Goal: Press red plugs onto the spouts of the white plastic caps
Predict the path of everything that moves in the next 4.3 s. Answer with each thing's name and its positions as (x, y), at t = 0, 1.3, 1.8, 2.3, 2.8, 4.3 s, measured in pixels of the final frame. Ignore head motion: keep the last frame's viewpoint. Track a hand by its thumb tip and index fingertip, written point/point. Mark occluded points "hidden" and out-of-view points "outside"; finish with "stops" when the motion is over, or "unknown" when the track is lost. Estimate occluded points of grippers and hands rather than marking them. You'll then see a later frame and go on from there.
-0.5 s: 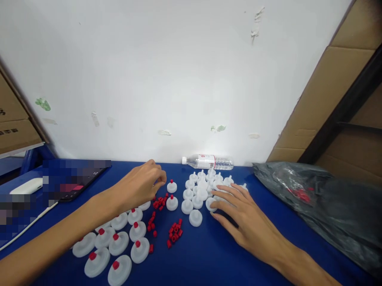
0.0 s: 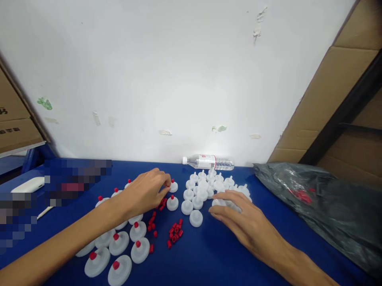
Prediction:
white spouted cap: (218, 206) (203, 246) (194, 208) (162, 187) stops
white spouted cap: (196, 218) (196, 218) (196, 218) (195, 219) (212, 219) (208, 224)
left hand: (169, 186)/(168, 190) (186, 243)/(187, 263) (183, 204)/(186, 207) (163, 181)/(167, 180) (180, 221)/(179, 225) (191, 222)/(198, 226)
right hand: (220, 214)/(211, 212) (208, 254)/(203, 266) (207, 234)/(205, 215) (205, 234)/(192, 223) (211, 225)/(203, 221) (208, 231)/(214, 235)

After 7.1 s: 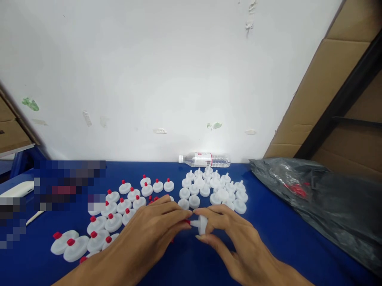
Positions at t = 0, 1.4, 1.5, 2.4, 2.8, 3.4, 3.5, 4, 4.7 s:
white spouted cap: (201, 225) (134, 182) stops
white spouted cap: (194, 202) (194, 205) (196, 207) (201, 226) (201, 226) (160, 167) (134, 160) (129, 169) (120, 183)
white spouted cap: (215, 199) (215, 199) (215, 199) (215, 199) (215, 199) (215, 199) (214, 198) (207, 208) (204, 219)
left hand: (186, 222)/(188, 226) (137, 170)/(141, 172) (149, 178)/(151, 180) (180, 222)/(186, 227) (179, 222)/(190, 227) (151, 170)/(155, 167) (131, 160)/(134, 163) (126, 174)/(123, 170) (173, 233)/(172, 234)
right hand: (206, 234)/(201, 229) (197, 231)/(191, 202) (198, 228)/(192, 204) (201, 234)/(200, 222) (201, 238)/(204, 229) (206, 211)/(203, 193) (212, 202)/(208, 190) (208, 213)/(201, 201) (205, 227)/(197, 214)

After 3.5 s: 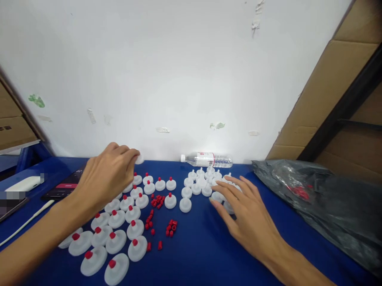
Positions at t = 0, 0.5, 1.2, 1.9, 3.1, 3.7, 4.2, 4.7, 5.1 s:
white spouted cap: (138, 158) (133, 166) (124, 180) stops
white spouted cap: (217, 198) (210, 208) (208, 219) (208, 230) (129, 160) (120, 172) (111, 185) stops
white spouted cap: hidden hidden hidden hidden hidden (221, 198) (207, 218) (206, 227) (207, 232)
left hand: (136, 158)/(138, 161) (129, 172)/(127, 167) (175, 231)/(174, 232) (191, 230)/(200, 227) (136, 158)/(131, 165) (140, 172)/(137, 179) (174, 219)/(175, 225) (192, 222)/(197, 224) (189, 225)/(188, 242)
right hand: (215, 202)/(211, 189) (211, 213)/(204, 200) (208, 226)/(201, 213) (203, 240)/(203, 219) (223, 198)/(218, 180) (218, 204)/(214, 193) (205, 227)/(195, 213) (204, 236)/(200, 216) (206, 240)/(202, 229)

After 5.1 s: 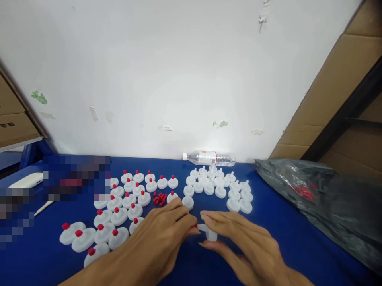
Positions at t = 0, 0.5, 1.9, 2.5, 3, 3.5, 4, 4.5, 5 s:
white spouted cap: (210, 231) (203, 212) hidden hidden hidden hidden hidden hidden hidden
white spouted cap: (233, 204) hidden (220, 209) (213, 229) (216, 246) (201, 214) stops
white spouted cap: hidden hidden hidden (233, 193) (233, 193) (231, 193) (230, 192) (208, 225) (210, 227)
small red plug: hidden hidden (173, 230) (198, 225) (202, 239) (194, 225) stops
left hand: (191, 224)/(190, 240) (187, 209)/(191, 219) (171, 231)/(174, 233) (196, 223)/(202, 226) (186, 236)/(199, 251) (180, 220)/(184, 224) (159, 229)/(168, 235) (186, 219)/(195, 219) (193, 221)/(200, 221)
right hand: (209, 239)/(205, 227) (210, 232)/(207, 208) (215, 213)/(212, 201) (205, 243)/(203, 215) (207, 259)/(204, 227) (209, 226)/(208, 202) (227, 196)/(225, 190) (214, 234)/(205, 214) (216, 236)/(211, 222)

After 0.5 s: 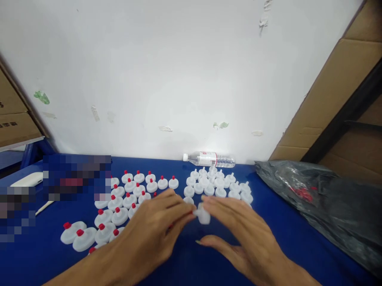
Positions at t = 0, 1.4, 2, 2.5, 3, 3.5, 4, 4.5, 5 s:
white spouted cap: hidden (220, 210) (213, 229) (216, 246) (201, 214) stops
white spouted cap: hidden hidden (233, 194) (233, 194) (232, 194) (230, 193) (209, 225) (211, 227) (211, 238)
small red plug: hidden (173, 230) (199, 226) (202, 239) (194, 226) stops
left hand: (187, 209)/(191, 219) (172, 231)/(174, 234) (197, 223)/(202, 227) (186, 236)/(199, 252) (180, 220)/(184, 225) (159, 229)/(169, 235) (186, 219)/(195, 220) (194, 221)/(201, 221) (184, 229)/(191, 245)
right hand: (210, 233)/(207, 209) (215, 214)/(212, 201) (206, 243)/(203, 216) (207, 259)/(204, 228) (210, 226)/(209, 203) (227, 197)/(225, 190) (214, 235)/(205, 214) (216, 236)/(211, 223) (220, 246)/(215, 255)

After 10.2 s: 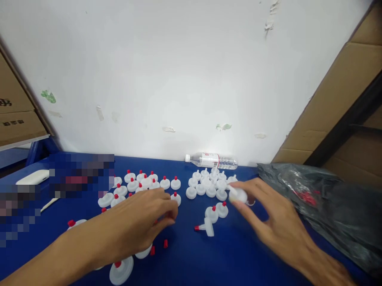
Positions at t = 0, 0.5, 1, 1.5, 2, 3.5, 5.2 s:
white spouted cap: (238, 195) (215, 226) (216, 229) (214, 220) (235, 204) (233, 207) (233, 207)
white spouted cap: (251, 198) (251, 198) (251, 198) (251, 198) hidden (211, 234) (253, 208)
left hand: (169, 216)/(171, 223) (202, 223)/(204, 227) (200, 224)/(206, 227) (182, 217)/(196, 228) (161, 237)/(161, 249) (186, 228)/(198, 232) (162, 227)/(160, 245)
right hand: (234, 199)/(230, 186) (217, 235)/(213, 215) (216, 243)/(212, 221) (219, 226)/(211, 216) (234, 198)/(236, 201) (212, 249)/(204, 217) (245, 186)/(249, 193)

